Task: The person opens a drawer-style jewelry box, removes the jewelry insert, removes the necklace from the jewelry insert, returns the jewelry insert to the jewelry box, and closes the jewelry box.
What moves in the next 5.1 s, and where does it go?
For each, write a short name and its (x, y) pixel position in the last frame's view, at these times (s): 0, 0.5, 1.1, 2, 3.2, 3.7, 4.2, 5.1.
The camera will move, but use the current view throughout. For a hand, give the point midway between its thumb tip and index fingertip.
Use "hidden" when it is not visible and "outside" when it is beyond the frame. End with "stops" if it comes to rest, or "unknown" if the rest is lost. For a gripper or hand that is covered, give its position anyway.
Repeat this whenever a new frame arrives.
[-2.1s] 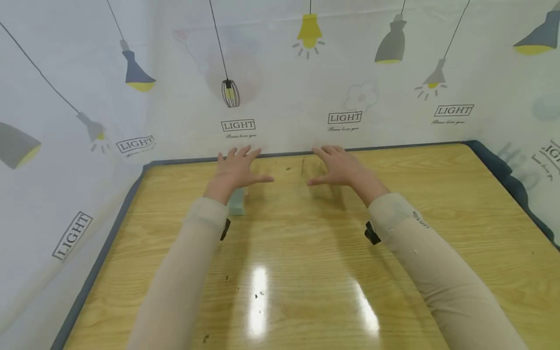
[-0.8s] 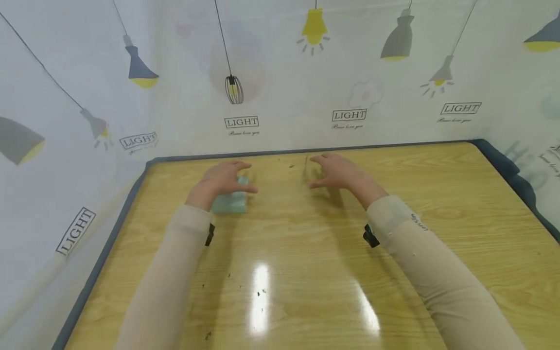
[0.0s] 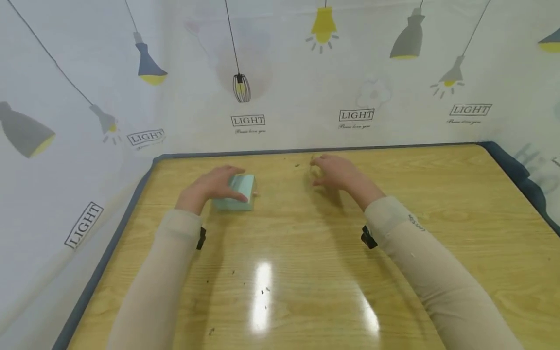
light blue jewelry box sleeve: (236, 193) (237, 193) (242, 190) (252, 188) (265, 182) stops
left hand: (248, 184) (247, 187) (251, 186) (261, 185) (274, 182) (277, 174) (272, 173) (270, 175)
right hand: (311, 174) (306, 177) (302, 178) (296, 181) (290, 185) (289, 185) (287, 185) (283, 187)

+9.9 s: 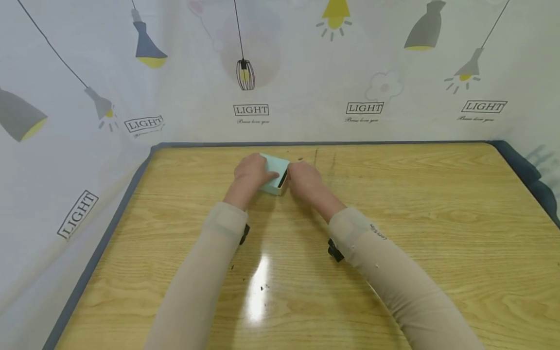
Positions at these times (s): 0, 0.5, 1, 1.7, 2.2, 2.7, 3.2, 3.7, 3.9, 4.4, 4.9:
right hand: (289, 178) (290, 180) (290, 178) (293, 181) (295, 182) (299, 182) stops

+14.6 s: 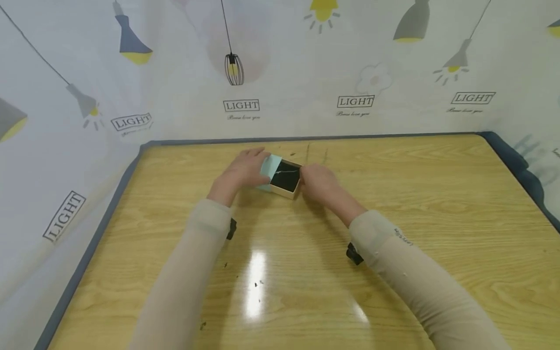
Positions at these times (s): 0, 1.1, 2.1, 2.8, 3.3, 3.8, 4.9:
right hand: (304, 184) (308, 184) (312, 183) (313, 183) (313, 182) (315, 182) (317, 179)

